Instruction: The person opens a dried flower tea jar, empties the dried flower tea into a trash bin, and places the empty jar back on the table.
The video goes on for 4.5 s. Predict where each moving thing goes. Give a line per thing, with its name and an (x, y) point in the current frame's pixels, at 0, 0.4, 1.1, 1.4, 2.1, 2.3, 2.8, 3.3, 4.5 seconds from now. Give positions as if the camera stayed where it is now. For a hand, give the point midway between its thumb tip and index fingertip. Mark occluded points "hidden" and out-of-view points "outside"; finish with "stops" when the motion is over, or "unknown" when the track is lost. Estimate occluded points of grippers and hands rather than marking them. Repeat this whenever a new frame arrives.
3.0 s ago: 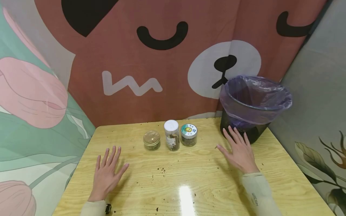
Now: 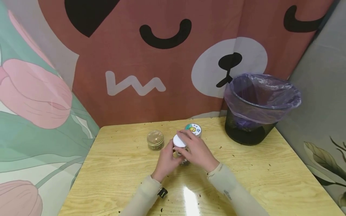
tall clear plastic jar: (182, 155) (182, 156) (185, 160) (184, 159) (184, 159) (185, 159) (185, 160) (187, 162) (189, 169)
white round lid: (180, 140) (181, 141) (184, 145) (182, 144) (182, 144) (184, 144) (184, 144) (186, 145) (193, 148)
left hand: (184, 147) (184, 148) (188, 152) (187, 151) (187, 151) (188, 151) (189, 152) (191, 154) (192, 163)
right hand: (177, 140) (177, 142) (182, 144) (188, 141) (188, 142) (184, 145) (181, 145) (183, 147) (192, 149)

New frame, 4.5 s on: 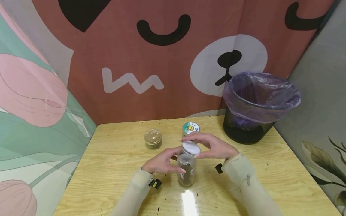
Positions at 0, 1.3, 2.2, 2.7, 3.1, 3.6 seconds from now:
tall clear plastic jar: (187, 169) (183, 160) (183, 160) (183, 160) (185, 154) (188, 134)
white round lid: (191, 148) (210, 143) (209, 152) stops
left hand: (190, 163) (187, 154) (187, 155) (188, 154) (189, 148) (192, 128)
right hand: (190, 148) (209, 143) (209, 152) (207, 153) (214, 124) (255, 104)

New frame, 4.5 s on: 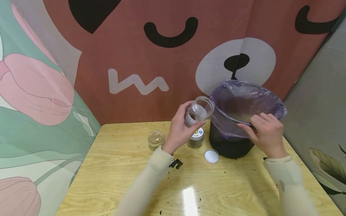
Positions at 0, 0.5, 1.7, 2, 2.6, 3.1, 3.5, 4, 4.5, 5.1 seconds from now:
tall clear plastic jar: (198, 112) (201, 103) (204, 98) (205, 97) (207, 96) (207, 95) (209, 94) stops
left hand: (202, 112) (212, 100) (216, 97) (217, 97) (221, 97) (221, 98) (224, 99) stops

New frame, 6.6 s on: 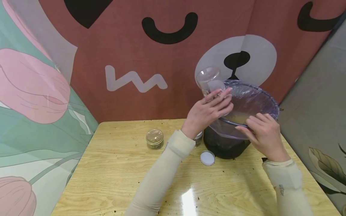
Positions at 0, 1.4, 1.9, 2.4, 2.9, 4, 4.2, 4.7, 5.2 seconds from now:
tall clear plastic jar: (214, 90) (212, 89) (203, 91) (197, 95) (201, 99) (193, 118) (193, 126) (189, 136) (169, 137)
left hand: (226, 100) (225, 100) (218, 95) (210, 92) (210, 97) (194, 114) (195, 121) (192, 131) (171, 133)

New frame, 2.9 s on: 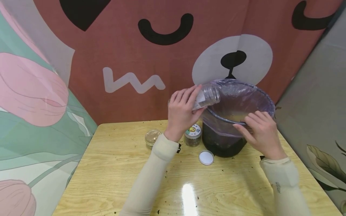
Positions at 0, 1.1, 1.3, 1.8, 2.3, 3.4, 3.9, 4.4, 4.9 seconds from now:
tall clear plastic jar: (198, 98) (190, 117) (190, 125) (186, 135) (166, 137) (130, 130) (129, 133) stops
left hand: (206, 96) (191, 113) (192, 120) (189, 130) (169, 132) (130, 126) (129, 130) (129, 131) (125, 136)
right hand: (244, 128) (214, 122) (203, 125) (196, 133) (177, 137) (137, 131) (134, 135) (138, 135) (151, 132)

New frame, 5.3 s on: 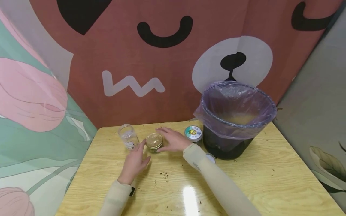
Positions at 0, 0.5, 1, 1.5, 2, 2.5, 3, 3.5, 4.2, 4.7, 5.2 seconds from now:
short clear jar of dried tea: (155, 147) (155, 147) (157, 146) (166, 149) (182, 153) (181, 158) (183, 156) (183, 157) (182, 157) (185, 163) (178, 155)
gold metal lid: (154, 140) (155, 141) (158, 141) (166, 143) (182, 148) (183, 153) (185, 152) (185, 152) (183, 153) (187, 158) (187, 142)
left hand: (149, 148) (154, 148) (157, 145) (171, 147) (188, 151) (191, 154) (191, 155) (191, 155) (192, 156) (193, 164) (186, 160)
right hand: (157, 140) (157, 141) (159, 141) (167, 144) (177, 150) (179, 154) (178, 155) (182, 155) (180, 158) (185, 166) (185, 147)

